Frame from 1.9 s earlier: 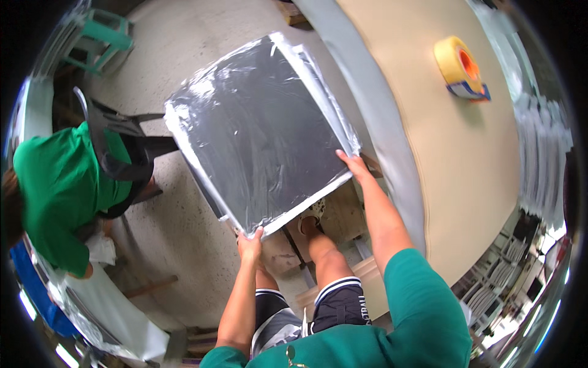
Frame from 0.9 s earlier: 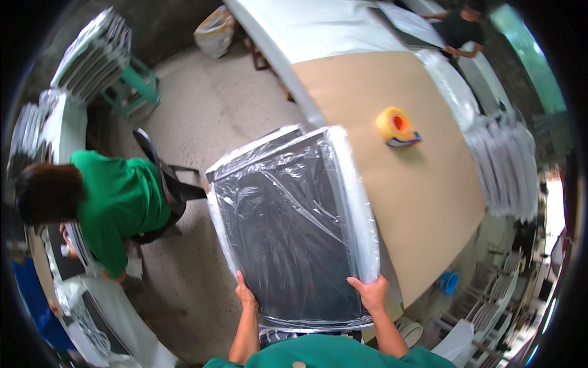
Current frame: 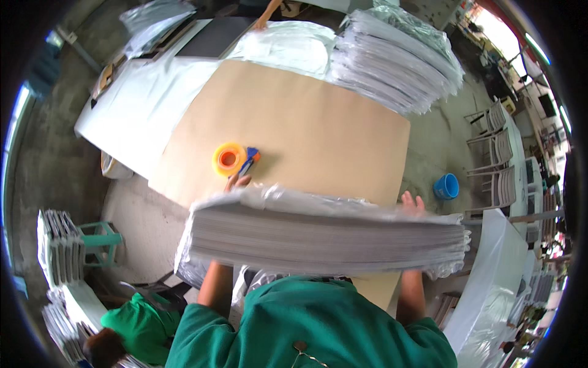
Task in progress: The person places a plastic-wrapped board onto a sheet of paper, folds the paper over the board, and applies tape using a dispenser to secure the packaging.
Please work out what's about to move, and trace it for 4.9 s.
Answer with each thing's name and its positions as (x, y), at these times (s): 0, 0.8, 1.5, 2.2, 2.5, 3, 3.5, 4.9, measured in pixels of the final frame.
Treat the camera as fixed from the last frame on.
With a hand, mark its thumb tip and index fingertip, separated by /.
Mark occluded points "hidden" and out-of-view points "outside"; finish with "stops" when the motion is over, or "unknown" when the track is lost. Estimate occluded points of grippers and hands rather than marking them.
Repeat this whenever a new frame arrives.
stack of dark plastic-wrapped boards: (326, 235) (327, 161) (310, 167) (314, 169) (314, 169) (307, 166) (351, 168) (337, 164)
brown wrapping paper sheet: (294, 143) (294, 143) (294, 143) (247, 154) (249, 152) (242, 138) (294, 164) (295, 121)
blue and orange tape dispenser with yellowish roll: (234, 160) (234, 160) (187, 158) (151, 157) stops
left hand: (240, 200)/(243, 198) (278, 145)/(268, 161) (194, 170)/(184, 162) (183, 153)/(168, 150) (175, 152)/(170, 153) (204, 158)/(203, 157) (324, 203)/(321, 204) (273, 160)/(261, 143)
right hand: (419, 212)/(415, 194) (376, 174)/(377, 192) (355, 167)/(358, 188) (358, 168)/(361, 190) (357, 167)/(361, 190) (353, 166)/(358, 190) (344, 181)/(341, 184) (275, 182)/(273, 175)

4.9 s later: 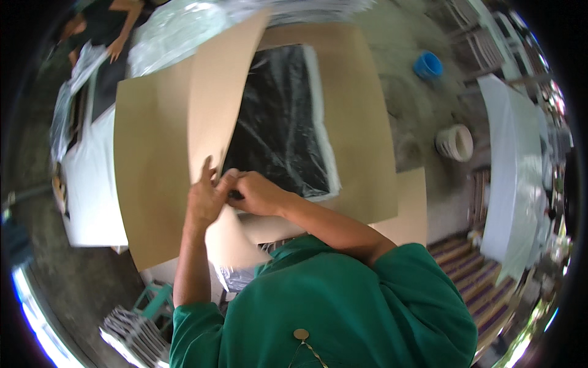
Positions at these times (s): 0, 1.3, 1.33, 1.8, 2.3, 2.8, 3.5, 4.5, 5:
brown wrapping paper sheet: (221, 106) (327, 203) (331, 200) (340, 157) (256, 135) (257, 132) (263, 131) (262, 131) (269, 132)
left hand: (218, 177)/(197, 164) (153, 208)/(149, 207) (153, 208)/(150, 208) (159, 202)/(157, 204) (301, 169)/(296, 166) (199, 134)/(191, 127) (248, 124)/(244, 112) (193, 90)/(190, 88) (240, 111)/(232, 97)
right hand: (233, 200)/(228, 192) (392, 200)/(391, 194) (392, 198)/(390, 194) (365, 110)/(369, 111) (318, 103)/(310, 102) (260, 128)/(258, 129) (250, 144)/(256, 139) (250, 145)/(249, 127) (252, 140)/(252, 137)

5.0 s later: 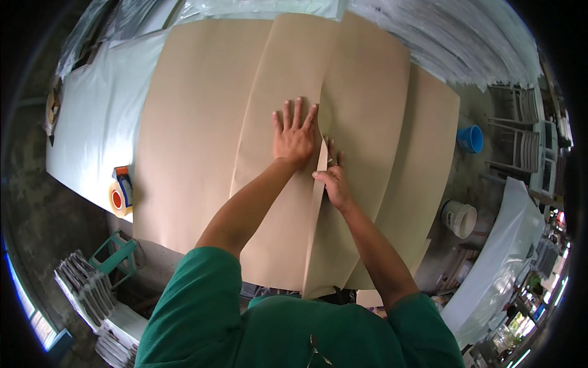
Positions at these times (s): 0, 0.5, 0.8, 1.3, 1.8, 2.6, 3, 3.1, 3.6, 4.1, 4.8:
brown wrapping paper sheet: (322, 156) (299, 162) (310, 159) (313, 166) (299, 152) (313, 173) (315, 185) (320, 183) (320, 186) (320, 190) (314, 172)
blue and orange tape dispenser with yellowish roll: (120, 193) (117, 190) (113, 154) (294, 113) (261, 256) (174, 175) stops
left hand: (313, 127)/(312, 105) (126, 181)/(109, 185) (122, 169)/(111, 154) (329, 94)/(312, 94) (309, 249)/(296, 234) (232, 227)/(221, 212) (252, 249)/(238, 234) (267, 257)/(248, 241) (261, 241)/(263, 239) (253, 266)/(246, 265) (352, 254)/(369, 240)
right hand: (315, 174)/(313, 165) (310, 184)/(311, 173) (309, 183)/(317, 143) (300, 184)/(325, 130) (303, 187)/(318, 129) (345, 262)/(355, 246) (379, 259)/(373, 243) (383, 263)/(376, 247) (363, 250)/(358, 248) (369, 273)/(376, 269) (356, 252)/(375, 238)

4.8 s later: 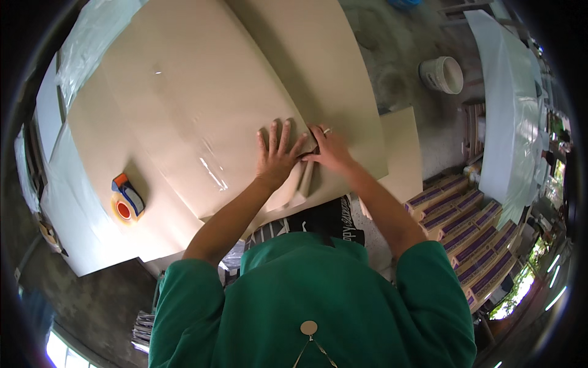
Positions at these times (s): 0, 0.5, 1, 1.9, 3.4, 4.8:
brown wrapping paper sheet: (207, 115) (215, 117) (242, 114) (236, 102) (239, 100) (234, 89)
blue and orange tape dispenser with yellowish roll: (127, 200) (127, 200) (127, 200) (127, 200) (197, 266) (228, 219)
left hand: (299, 160)/(303, 136) (301, 157)/(301, 131) (271, 208)/(273, 189) (282, 172)/(262, 162) (225, 254)/(214, 236) (251, 203)/(246, 195)
right hand: (303, 156)/(316, 130) (303, 198)/(304, 215) (321, 131)/(318, 149) (303, 138)/(344, 99) (292, 147)/(327, 104) (296, 128)/(322, 80)

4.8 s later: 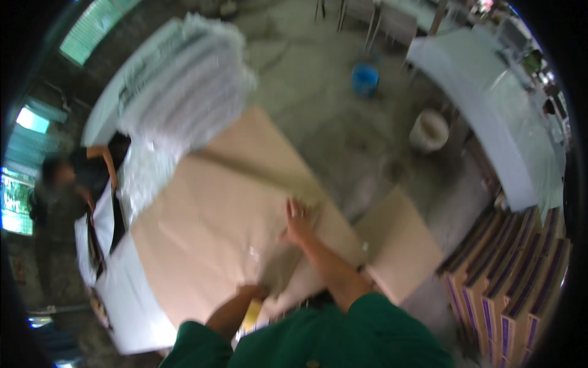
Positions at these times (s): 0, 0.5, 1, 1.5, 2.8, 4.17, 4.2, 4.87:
brown wrapping paper sheet: (241, 221) (238, 215) (233, 217) (204, 224) (248, 192) (257, 235) (252, 237) (256, 246)
blue and orange tape dispenser with yellowish roll: (251, 313) (192, 297) (205, 312) stops
left hand: (264, 298)/(262, 294) (249, 278)/(244, 273) (254, 283)/(255, 281) (237, 262)/(240, 258) (192, 101)/(191, 84) (235, 274)/(235, 274) (236, 279)/(234, 279) (266, 313)/(253, 309)
right hand: (282, 240)/(289, 202) (287, 222)/(297, 189) (279, 218)/(298, 208) (253, 274)/(271, 246) (363, 254)/(361, 228) (312, 220)/(318, 209) (313, 228)/(318, 215) (306, 251)/(314, 245)

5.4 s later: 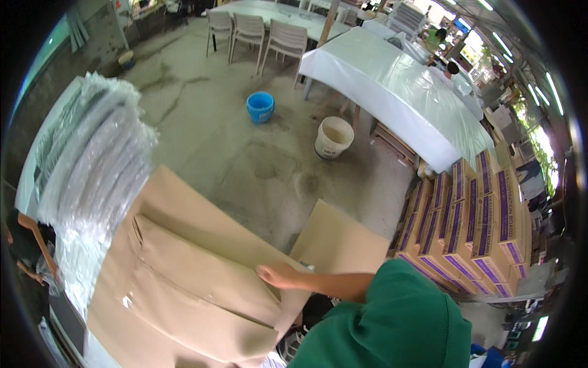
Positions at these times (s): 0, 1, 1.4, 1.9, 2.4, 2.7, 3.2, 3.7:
brown wrapping paper sheet: (198, 290) (201, 285) (196, 279) (208, 281) (204, 278) (206, 284) (203, 284) (211, 287)
blue and orange tape dispenser with yellowish roll: outside outside outside outside outside outside outside (225, 277)
left hand: (224, 355)/(213, 357) (252, 298)/(249, 284) (247, 298)/(243, 283) (251, 333)/(248, 322) (264, 333)/(247, 326) (253, 323)/(250, 321) outside (241, 285)/(223, 262)
right hand: (269, 285)/(267, 278) (272, 291)/(281, 275) (256, 325)/(253, 317) (269, 301)/(274, 303) (245, 288)/(251, 297) (255, 302)/(268, 275) (256, 306)/(263, 265) (243, 295)/(257, 264)

